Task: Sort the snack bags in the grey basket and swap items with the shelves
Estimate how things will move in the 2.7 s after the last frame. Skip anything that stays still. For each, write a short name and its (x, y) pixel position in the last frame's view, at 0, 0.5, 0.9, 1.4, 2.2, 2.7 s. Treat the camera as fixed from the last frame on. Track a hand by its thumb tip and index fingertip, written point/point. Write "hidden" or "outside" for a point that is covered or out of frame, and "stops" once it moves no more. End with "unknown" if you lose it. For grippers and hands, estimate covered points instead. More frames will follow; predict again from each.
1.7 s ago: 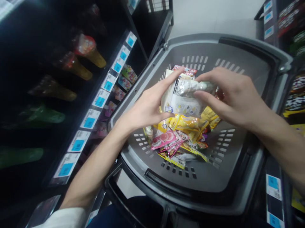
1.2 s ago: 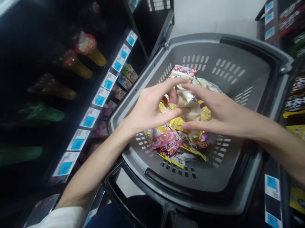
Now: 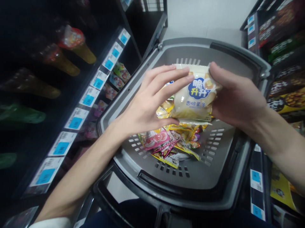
cream potato-stick snack bag: (194, 93) (191, 96) (186, 102) (174, 117) (192, 144) (197, 121)
left hand: (186, 125)/(194, 80) (180, 129)/(195, 80) (182, 132)/(193, 84) unknown
right hand: (205, 64)/(178, 82) (204, 63)/(176, 84) (192, 89)/(171, 88) (184, 104)/(176, 87) (195, 118)/(193, 119) (192, 95)/(195, 103)

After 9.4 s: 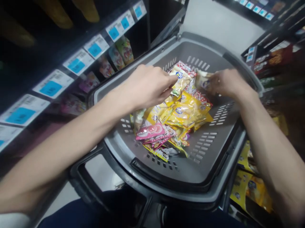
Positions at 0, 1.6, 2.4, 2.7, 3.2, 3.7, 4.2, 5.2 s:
cream potato-stick snack bag: (178, 81) (186, 93) (192, 72) (201, 63) (199, 65) (200, 65) (200, 60) (211, 80)
left hand: (167, 89)/(168, 89) (170, 108)/(177, 81) (187, 88)/(179, 54) (186, 89)/(173, 55) (188, 96)/(180, 54) (187, 96)/(181, 56) (176, 83)/(171, 63) (192, 98)/(173, 103)

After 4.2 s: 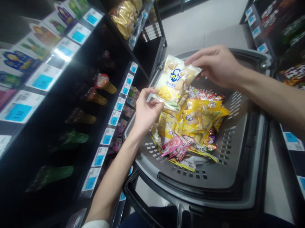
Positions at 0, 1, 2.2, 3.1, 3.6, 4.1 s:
cream potato-stick snack bag: (173, 81) (188, 89) (187, 89) (187, 87) (187, 89) (173, 81)
left hand: (165, 104)/(156, 94) (179, 110)/(169, 119) (177, 110)/(174, 117) (176, 106)/(172, 109) (170, 105)/(167, 93) (172, 97)/(162, 96)
right hand: (189, 65)/(186, 64) (182, 64)/(190, 66) (184, 66)/(189, 68) (186, 63)/(190, 66) (190, 70)/(189, 66) (185, 69)/(188, 74)

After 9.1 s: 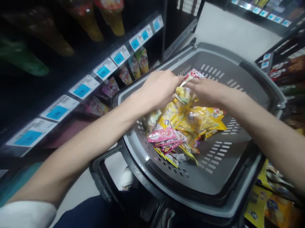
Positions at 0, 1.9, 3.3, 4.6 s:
cream potato-stick snack bag: (185, 94) (194, 98) (188, 108) (200, 88)
left hand: (173, 89)/(178, 87) (179, 109)/(183, 89) (171, 117)/(179, 99) (186, 86)/(192, 71)

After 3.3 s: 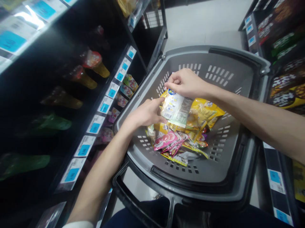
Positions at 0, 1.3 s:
cream potato-stick snack bag: (176, 108) (177, 88)
left hand: (165, 121)/(167, 104) (163, 93)/(161, 81)
right hand: (164, 86)/(170, 91) (182, 77)/(179, 75)

